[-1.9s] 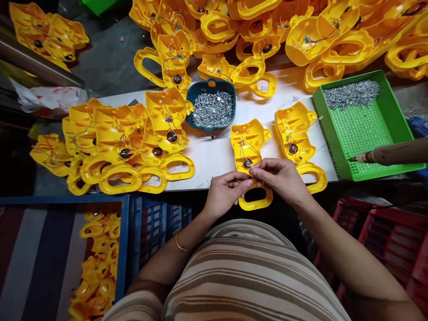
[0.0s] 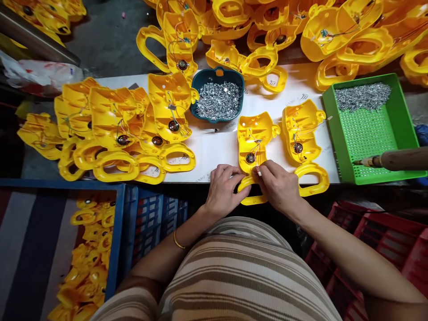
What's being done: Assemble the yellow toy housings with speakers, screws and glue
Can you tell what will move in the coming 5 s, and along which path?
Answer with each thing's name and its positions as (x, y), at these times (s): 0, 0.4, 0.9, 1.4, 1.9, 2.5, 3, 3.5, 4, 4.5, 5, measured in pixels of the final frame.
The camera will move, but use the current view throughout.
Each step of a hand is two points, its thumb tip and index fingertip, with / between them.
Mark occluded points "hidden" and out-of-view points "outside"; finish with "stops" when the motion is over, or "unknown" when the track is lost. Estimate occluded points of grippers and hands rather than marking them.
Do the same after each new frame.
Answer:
yellow toy housing with speaker: (253, 155) (250, 155) (254, 158) (260, 162) (269, 163) (269, 166) (268, 167) (266, 166) (265, 166) (263, 166) (259, 163)
grey electric screwdriver: (401, 160) (401, 160) (401, 160) (401, 160) (401, 160) (401, 160) (401, 160) (401, 160) (401, 160) (401, 160) outside
left hand: (248, 186)/(248, 180) (248, 184)/(246, 181) (258, 169)/(249, 149) (261, 160)/(270, 154) (269, 151)/(273, 139) (277, 150)/(272, 140) (273, 144)/(273, 142) (269, 146)/(270, 143) (269, 146)/(271, 143) (270, 146)/(269, 143) (272, 142)/(269, 140)
right hand: (257, 171)/(258, 176) (255, 188)/(251, 172) (280, 167)/(270, 163) (269, 143)/(261, 138) (278, 145)/(270, 130) (278, 139)/(273, 127) (275, 140)/(272, 126) (280, 148)/(273, 143) (281, 146)/(272, 141) outside outside

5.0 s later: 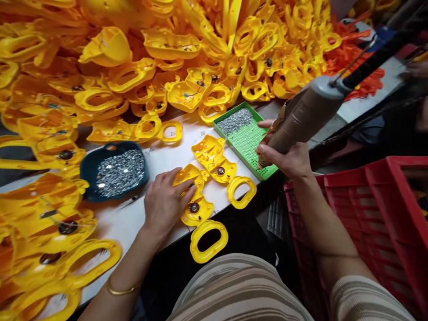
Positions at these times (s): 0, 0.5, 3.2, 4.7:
yellow toy housing with speaker: (196, 206) (196, 204) (189, 208) (186, 212)
yellow toy housing with speaker: (221, 168) (221, 168) (221, 168) (221, 183)
grey electric screwdriver: (302, 118) (373, 136) (239, 135) (314, 136)
left hand: (193, 185)/(192, 183) (193, 185)/(191, 182) (191, 189)/(193, 186) (219, 170)/(227, 165)
right hand: (258, 145)/(259, 134) (306, 143)/(305, 138) (193, 173)/(196, 151) (273, 147)/(273, 137)

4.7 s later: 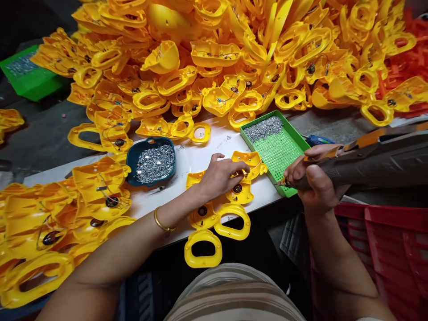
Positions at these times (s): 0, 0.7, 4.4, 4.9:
yellow toy housing with speaker: (202, 210) (202, 210) (202, 210) (209, 197)
grey electric screwdriver: (368, 162) (393, 177) hidden (332, 165)
left hand: (240, 175)/(248, 172) (244, 174)/(241, 177) (242, 170)/(240, 171) (223, 203)/(223, 168)
right hand: (308, 166)/(310, 155) (342, 172)/(346, 162) unknown

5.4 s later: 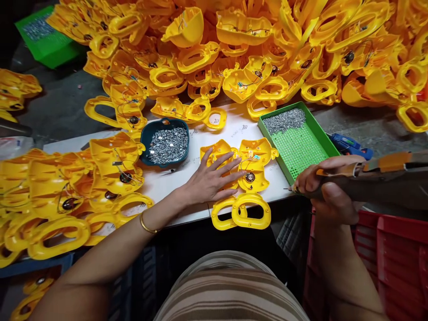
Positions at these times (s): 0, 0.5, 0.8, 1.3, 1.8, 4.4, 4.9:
grey electric screwdriver: (374, 185) (376, 194) (378, 197) (356, 201) (337, 210) hidden (339, 191)
left hand: (236, 192)/(247, 176) (184, 139)/(177, 133) (182, 138)/(180, 138) (242, 200)/(244, 196) (249, 208)/(250, 201) (183, 148)/(182, 144) (192, 148)/(190, 147)
right hand: (323, 186)/(325, 168) (333, 198)/(338, 180) (326, 199)/(331, 179) (334, 203)/(330, 180) (337, 221)/(322, 197) unknown

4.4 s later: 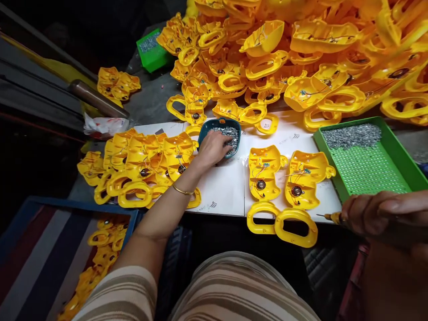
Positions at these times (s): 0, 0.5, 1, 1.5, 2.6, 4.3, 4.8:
grey electric screwdriver: hidden outside outside outside outside hidden (401, 225)
left hand: (230, 144)/(230, 140) (245, 146)/(242, 144) (295, 211)/(296, 209) (294, 214)/(295, 208) (303, 240)/(302, 214) (232, 144)/(233, 140) (230, 140)/(229, 138)

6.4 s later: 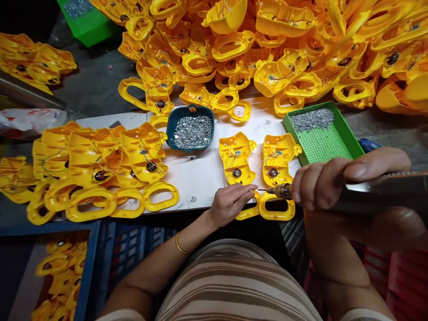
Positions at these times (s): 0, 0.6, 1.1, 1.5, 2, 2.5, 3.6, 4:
grey electric screwdriver: (371, 194) (353, 197) (342, 191) (323, 158) (315, 155) (319, 138) (323, 178) (328, 194)
left hand: (253, 197)/(259, 189) (257, 201)/(261, 196) (252, 200)/(253, 182) (248, 190)/(226, 160) (247, 190)/(229, 160) (248, 192)/(233, 160) (221, 156)/(225, 152) (247, 194)/(249, 176)
right hand: (397, 208)/(359, 181) (368, 212)/(340, 185) (346, 203)/(309, 175) (280, 173)/(275, 156) (256, 168)/(254, 160) (258, 174)/(250, 155) (332, 192)/(308, 168) (339, 211)/(312, 180)

